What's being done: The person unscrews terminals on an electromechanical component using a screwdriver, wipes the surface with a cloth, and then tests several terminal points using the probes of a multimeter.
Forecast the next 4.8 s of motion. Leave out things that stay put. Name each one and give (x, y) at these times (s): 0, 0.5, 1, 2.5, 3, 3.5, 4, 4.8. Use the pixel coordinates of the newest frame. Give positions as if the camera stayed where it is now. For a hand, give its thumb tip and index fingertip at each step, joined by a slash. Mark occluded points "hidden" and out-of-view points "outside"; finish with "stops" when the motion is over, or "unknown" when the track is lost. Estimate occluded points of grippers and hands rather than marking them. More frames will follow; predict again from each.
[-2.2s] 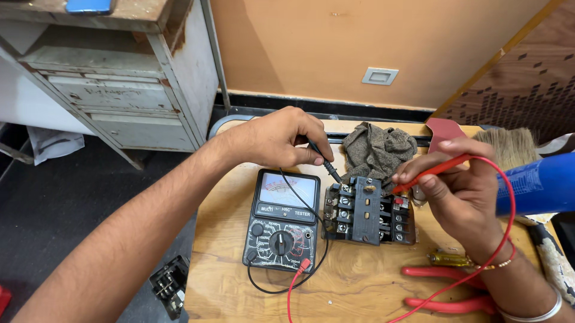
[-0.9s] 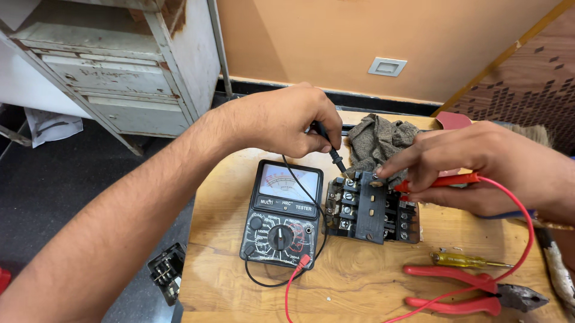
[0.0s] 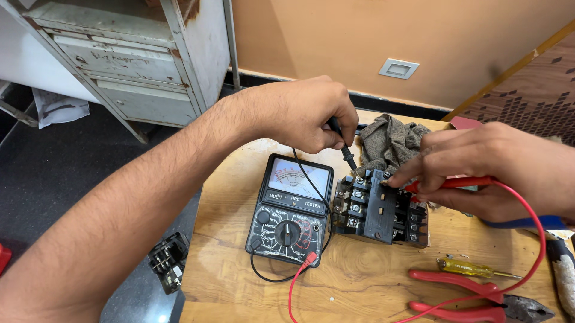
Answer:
black multimeter probe: (343, 146) (344, 148) (345, 149) (353, 158) stops
red multimeter probe: (447, 183) (443, 180) (445, 187) (443, 190) (438, 206) (442, 202) (427, 187) (421, 168)
right hand: (433, 203)/(441, 194) (427, 199)/(436, 191) (427, 205)/(436, 196) (424, 209)/(426, 200) (426, 222)/(425, 218) (434, 216)/(431, 212) (414, 209)/(430, 184) (401, 196)/(420, 175)

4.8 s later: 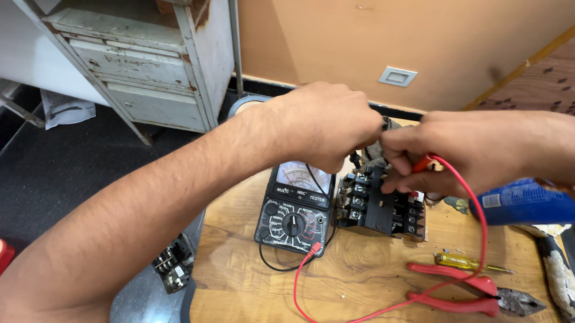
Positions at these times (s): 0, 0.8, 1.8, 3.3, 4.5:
black multimeter probe: (354, 157) (352, 155) (353, 154) (359, 160) (360, 143)
red multimeter probe: (420, 165) (424, 169) (443, 175) (463, 198) (459, 166)
left hand: (331, 150)/(343, 145) (327, 151)/(342, 145) (329, 150)/(341, 144) (339, 157)/(351, 151) (373, 134)/(370, 136)
right hand: (401, 191)/(419, 172) (405, 189)/(427, 174) (418, 192)/(441, 182) (432, 187)/(442, 191) (460, 170)/(457, 149)

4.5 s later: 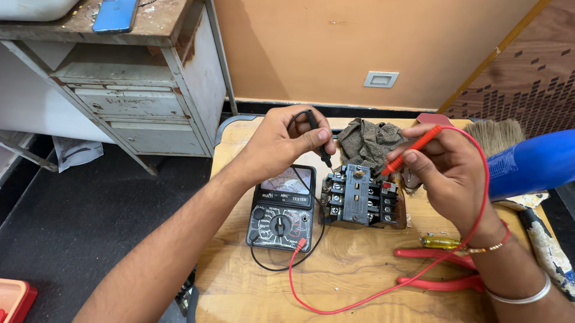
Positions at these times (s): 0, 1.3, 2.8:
black multimeter probe: (319, 142) (331, 147) hidden
red multimeter probe: (411, 151) (401, 162) (375, 163)
left hand: (327, 133)/(327, 135) (343, 147)/(344, 146) (365, 171)/(400, 133)
right hand: (411, 154)/(407, 137) (399, 168)/(412, 132) (379, 169)/(410, 139)

